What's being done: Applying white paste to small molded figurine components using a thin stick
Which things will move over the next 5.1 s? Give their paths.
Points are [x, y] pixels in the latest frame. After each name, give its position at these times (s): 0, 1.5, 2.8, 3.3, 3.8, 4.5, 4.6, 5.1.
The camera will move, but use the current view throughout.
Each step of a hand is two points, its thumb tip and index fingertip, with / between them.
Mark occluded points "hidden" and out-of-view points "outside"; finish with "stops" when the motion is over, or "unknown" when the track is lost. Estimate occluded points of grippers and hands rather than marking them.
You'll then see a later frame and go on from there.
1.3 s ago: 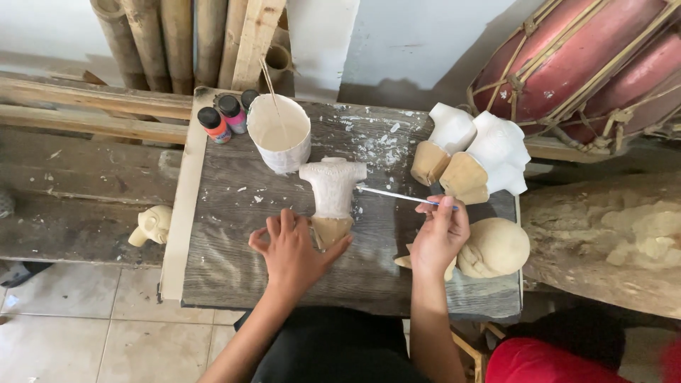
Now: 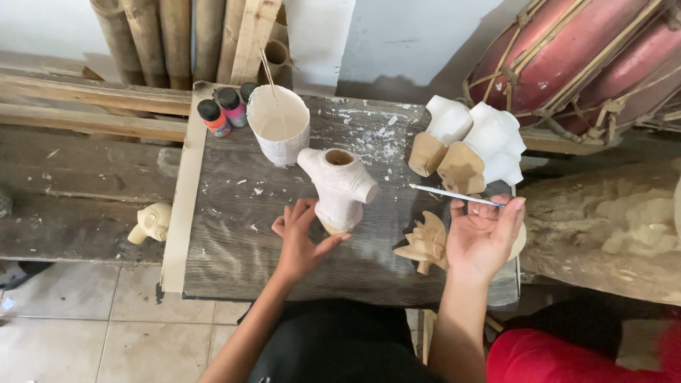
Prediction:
white-painted figurine torso: [338, 189] [345, 187] [325, 189] [332, 181] [321, 169] stops
thin white and blue paintbrush: [460, 196] [444, 199] [429, 199] [425, 201] [422, 201] [421, 201] [421, 202] [410, 206]
left hand: [351, 238]/[333, 213] [331, 216]/[328, 178] [327, 225]/[302, 180] [333, 214]/[310, 187] [320, 207]/[309, 183] [335, 215]/[304, 189] [335, 213]/[304, 190] [327, 206]/[303, 186]
right hand: [524, 203]/[498, 204] [505, 203]/[489, 210] [489, 201]/[470, 205] [483, 202]/[465, 206] [479, 201]/[460, 205] [479, 201]/[460, 206] [478, 203]/[459, 206] [456, 206]/[447, 211]

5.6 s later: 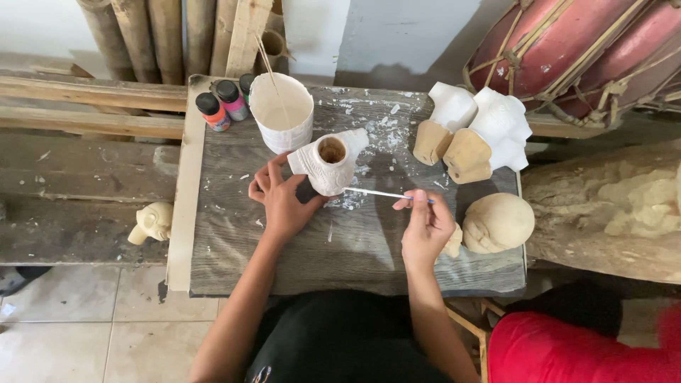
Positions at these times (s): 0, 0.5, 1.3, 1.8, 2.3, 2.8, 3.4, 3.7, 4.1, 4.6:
thin white and blue paintbrush: [387, 195] [367, 204] [342, 209] [360, 209] [355, 206] [378, 196] [390, 178] [375, 202] [387, 185] [379, 187]
right hand: [422, 193]/[407, 198] [395, 200]/[383, 205] [356, 221]/[351, 221] [380, 219]/[371, 218] [375, 214]/[367, 214] [404, 207]/[393, 207] [413, 181]/[400, 186] [398, 207]/[387, 209] [418, 185]/[402, 190] [397, 189]/[387, 193]

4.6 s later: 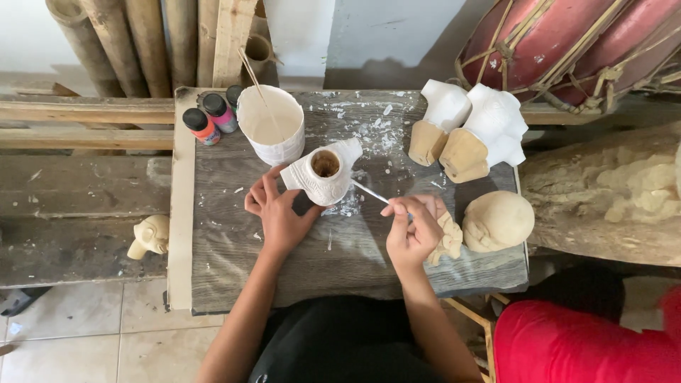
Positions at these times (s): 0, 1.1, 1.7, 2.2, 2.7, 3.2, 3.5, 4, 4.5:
white-painted figurine torso: [323, 173] [330, 175] [360, 156] [392, 121] [395, 117] [389, 114] [382, 113] stops
thin white and blue paintbrush: [378, 197] [409, 216] [447, 214] [462, 219] [460, 216] [456, 216] [455, 216] [444, 210] [445, 208]
left hand: [325, 208]/[303, 197] [322, 207]/[306, 196] [365, 199]/[347, 178] [378, 162]/[367, 134] [375, 158]/[366, 132] [373, 159]/[365, 134] [374, 159]/[364, 132] [372, 156]/[366, 129] [368, 156]/[358, 127]
right hand: [396, 198]/[386, 202] [445, 225]/[426, 224] [489, 231]/[470, 231] [505, 235]/[484, 236] [503, 233]/[482, 234] [500, 232]/[480, 232] [500, 232]/[481, 231] [485, 223]/[467, 222] [485, 221]/[469, 221]

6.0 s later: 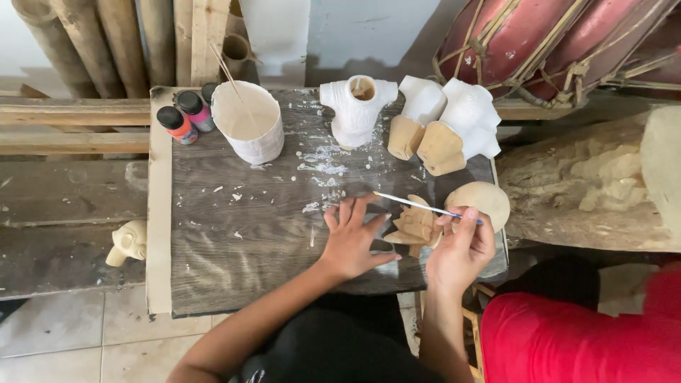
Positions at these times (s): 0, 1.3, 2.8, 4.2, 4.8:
thin white and blue paintbrush: [427, 207] [366, 195] [413, 198] [370, 201] [373, 198]
carved wooden puppet head with spiky crown: [413, 224] [320, 200] [321, 211] [307, 179] [308, 177]
left hand: [391, 259]/[385, 219] [307, 209]/[298, 184] [316, 195]/[324, 185] [294, 211]/[281, 185] [298, 198]/[284, 191]
right hand: [475, 212]/[457, 216] [414, 188]/[399, 192] [460, 203]/[444, 205] [401, 200]/[387, 206] [406, 196]/[392, 204]

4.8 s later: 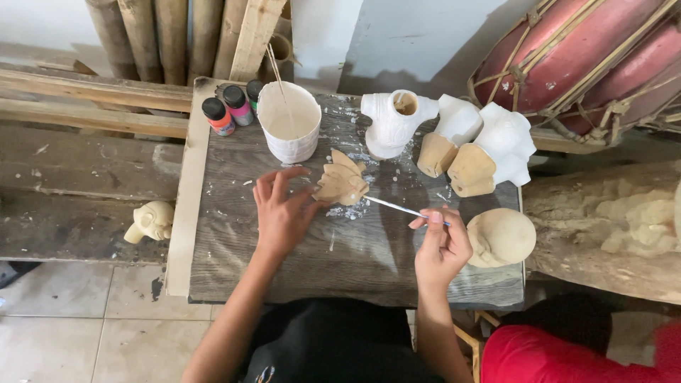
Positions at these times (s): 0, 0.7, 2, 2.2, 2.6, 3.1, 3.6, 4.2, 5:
thin white and blue paintbrush: [404, 211] [402, 208] [298, 116] [297, 117] [296, 120] [294, 123] [335, 120] [394, 189] [379, 205]
carved wooden puppet head with spiky crown: [342, 181] [349, 188] [339, 195] stops
left hand: [328, 201]/[315, 191] [333, 217]/[334, 217] [331, 225]/[324, 222] [331, 225]/[323, 221] [331, 225]/[322, 224] [330, 226]/[319, 226] [330, 226]/[320, 221] [325, 225]/[317, 218] [327, 225]/[324, 218]
right hand: [439, 212]/[423, 218] [438, 211]/[420, 216] [298, 102]/[300, 113] [286, 115]/[287, 116] [282, 120]/[284, 121] [293, 116]/[295, 120] [369, 113]/[355, 118] [442, 194]/[426, 194] [416, 206]/[401, 208]

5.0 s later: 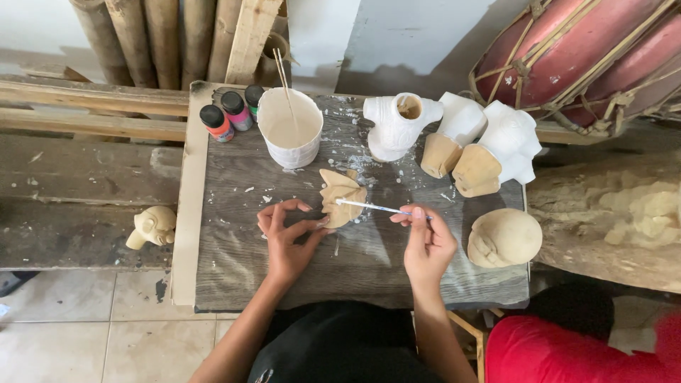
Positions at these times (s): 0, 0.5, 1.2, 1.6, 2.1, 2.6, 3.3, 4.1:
thin white and blue paintbrush: [381, 209] [382, 205] [384, 204] [380, 206] [385, 202] [386, 204] [382, 208] [403, 199]
right hand: [419, 209]/[404, 211] [422, 206]/[405, 208] [421, 202]/[405, 205] [419, 204]/[402, 208] [422, 201]/[405, 205] [427, 203]/[409, 207] [422, 204]/[404, 212] [440, 196]/[422, 200]

